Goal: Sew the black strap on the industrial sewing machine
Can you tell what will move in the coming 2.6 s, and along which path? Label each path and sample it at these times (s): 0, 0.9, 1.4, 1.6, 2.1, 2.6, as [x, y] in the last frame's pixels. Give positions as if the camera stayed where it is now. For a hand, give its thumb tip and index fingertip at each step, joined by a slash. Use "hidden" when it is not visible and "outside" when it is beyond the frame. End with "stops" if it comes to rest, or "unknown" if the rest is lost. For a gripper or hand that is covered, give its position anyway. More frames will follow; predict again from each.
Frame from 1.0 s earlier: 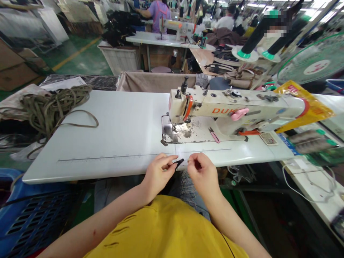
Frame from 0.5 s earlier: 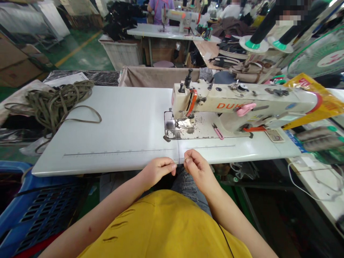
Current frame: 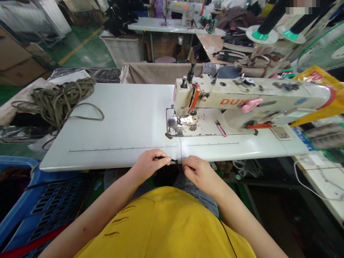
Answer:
black strap: [176, 163] hidden hidden [151, 167] [170, 163] [173, 162]
left hand: [171, 159]/[167, 164] [169, 158]/[157, 165] [156, 157]/[146, 164] [149, 152]/[137, 162] [163, 155]/[153, 165] [154, 149]/[139, 159]
right hand: [187, 167]/[186, 171] [186, 168]/[188, 176] [201, 165]/[203, 173] [208, 173]/[210, 181] [176, 171]/[178, 166] [196, 167]/[196, 176]

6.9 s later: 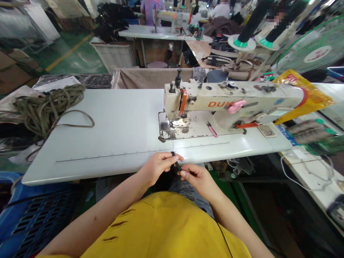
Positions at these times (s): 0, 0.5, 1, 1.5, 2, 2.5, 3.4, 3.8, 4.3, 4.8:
black strap: [177, 166] [185, 163] [188, 165] [193, 167] [199, 168] [194, 170] [215, 180] stops
left hand: [180, 156]/[182, 159] [173, 148]/[171, 150] [175, 149]/[172, 149] [171, 146]/[169, 145] [175, 149]/[172, 149] [196, 165]/[193, 165] [192, 163]/[190, 162] [192, 163]/[191, 163] [195, 164]/[194, 168] [195, 163]/[193, 165]
right hand: [181, 171]/[179, 172] [196, 173]/[197, 178] [199, 175]/[202, 182] [210, 180]/[214, 188] [219, 179]/[221, 186] [199, 177]/[196, 175] [239, 193]/[232, 192] [237, 192]/[230, 191] stops

